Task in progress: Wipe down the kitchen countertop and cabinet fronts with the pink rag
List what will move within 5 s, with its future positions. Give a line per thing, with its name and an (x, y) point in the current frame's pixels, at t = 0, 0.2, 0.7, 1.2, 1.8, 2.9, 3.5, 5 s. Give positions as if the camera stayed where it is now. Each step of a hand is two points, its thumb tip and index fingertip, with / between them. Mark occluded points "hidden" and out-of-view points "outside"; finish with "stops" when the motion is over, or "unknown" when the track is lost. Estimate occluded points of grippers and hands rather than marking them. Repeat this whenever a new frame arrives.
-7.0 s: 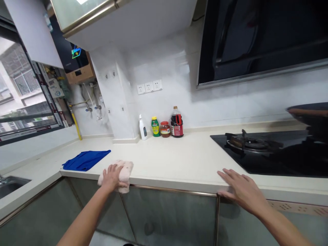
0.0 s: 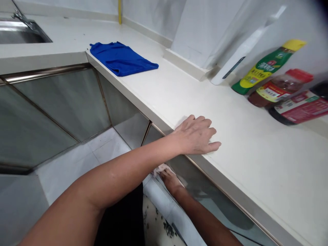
pink rag: (163, 171) (190, 201) (180, 171) (190, 200) outside (225, 165) outside (199, 147)
left hand: (218, 143)/(207, 138) (218, 143)/(207, 137) (219, 143)/(209, 137) (216, 139)/(207, 136) (213, 136)/(208, 133) (220, 130)/(206, 127) (222, 133)/(207, 129) (195, 166)/(216, 138)
right hand: (161, 180)/(160, 176) (194, 213)/(186, 211) (184, 187)/(173, 180) (195, 214)/(186, 210) outside (217, 184)/(234, 167) outside outside/(324, 221)

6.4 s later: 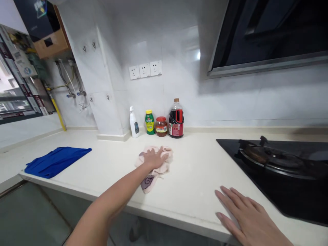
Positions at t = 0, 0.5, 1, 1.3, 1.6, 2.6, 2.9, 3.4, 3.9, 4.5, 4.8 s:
pink rag: (154, 165) (152, 184) (180, 155) (214, 164) (230, 198) (191, 220) outside outside outside outside (195, 221)
left hand: (168, 155)/(162, 148) (155, 181)/(155, 167) (194, 147)/(183, 142) (236, 161)/(225, 151) (262, 199)/(250, 182) outside/(199, 220) outside outside (143, 237)/(149, 232) (138, 218)/(145, 217) (139, 143)/(141, 144)
right hand: (219, 217)/(215, 195) (223, 220)/(216, 196) (224, 217)/(216, 194) (234, 212)/(228, 202) (270, 215)/(263, 205) outside/(218, 238) outside outside outside outside (253, 162)/(242, 157)

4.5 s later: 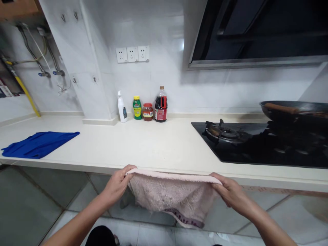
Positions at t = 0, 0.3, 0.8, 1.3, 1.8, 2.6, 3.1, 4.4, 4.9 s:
pink rag: (172, 195) (171, 165) (165, 149) (165, 150) (158, 148) (116, 143) (145, 130) (153, 136) (138, 147)
left hand: (133, 171)/(138, 172) (132, 119)/(133, 122) (139, 155)/(140, 146) (124, 151)/(125, 152) (122, 152)/(124, 153) (115, 148)/(115, 144) (121, 151)/(121, 150) (125, 151)/(126, 147) (108, 152)/(113, 149)
right hand: (211, 184)/(208, 186) (206, 127)/(201, 125) (197, 161)/(190, 153) (184, 142)/(188, 141) (167, 127)/(169, 131) (111, 153)/(110, 146) (141, 130)/(142, 127) (144, 136)/(149, 131) unknown

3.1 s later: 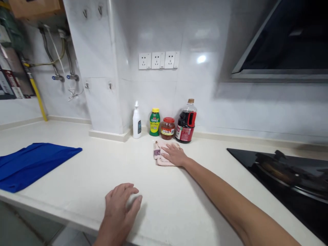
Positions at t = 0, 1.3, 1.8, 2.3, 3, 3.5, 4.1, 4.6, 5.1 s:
pink rag: (166, 153) (180, 166) (162, 187) (128, 225) outside outside outside outside outside
left hand: (137, 198)/(138, 195) (146, 202)/(145, 190) (120, 216)/(129, 205) (126, 237)/(136, 229) (199, 231)/(196, 222) (197, 225)/(192, 216) (187, 221)/(182, 206) (187, 222)/(180, 207) unknown
right hand: (161, 154)/(161, 147) (168, 166)/(172, 157) unknown

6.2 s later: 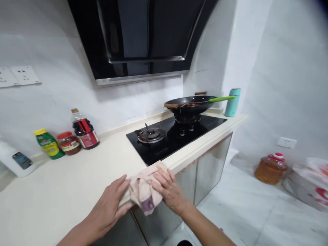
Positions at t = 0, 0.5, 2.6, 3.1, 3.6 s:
pink rag: (148, 187) (208, 146) (188, 180) (143, 220) (166, 205)
left hand: (127, 202)/(130, 181) (129, 199)/(139, 183) stops
right hand: (160, 188)/(150, 185) (205, 153)/(213, 146) (188, 177)/(191, 175) (137, 231)/(138, 222) (163, 210)/(168, 202)

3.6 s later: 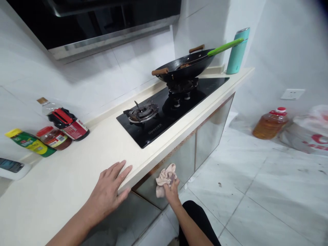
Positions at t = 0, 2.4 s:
pink rag: (166, 179) (148, 185)
right hand: (163, 184)/(167, 176) (140, 196)/(149, 183)

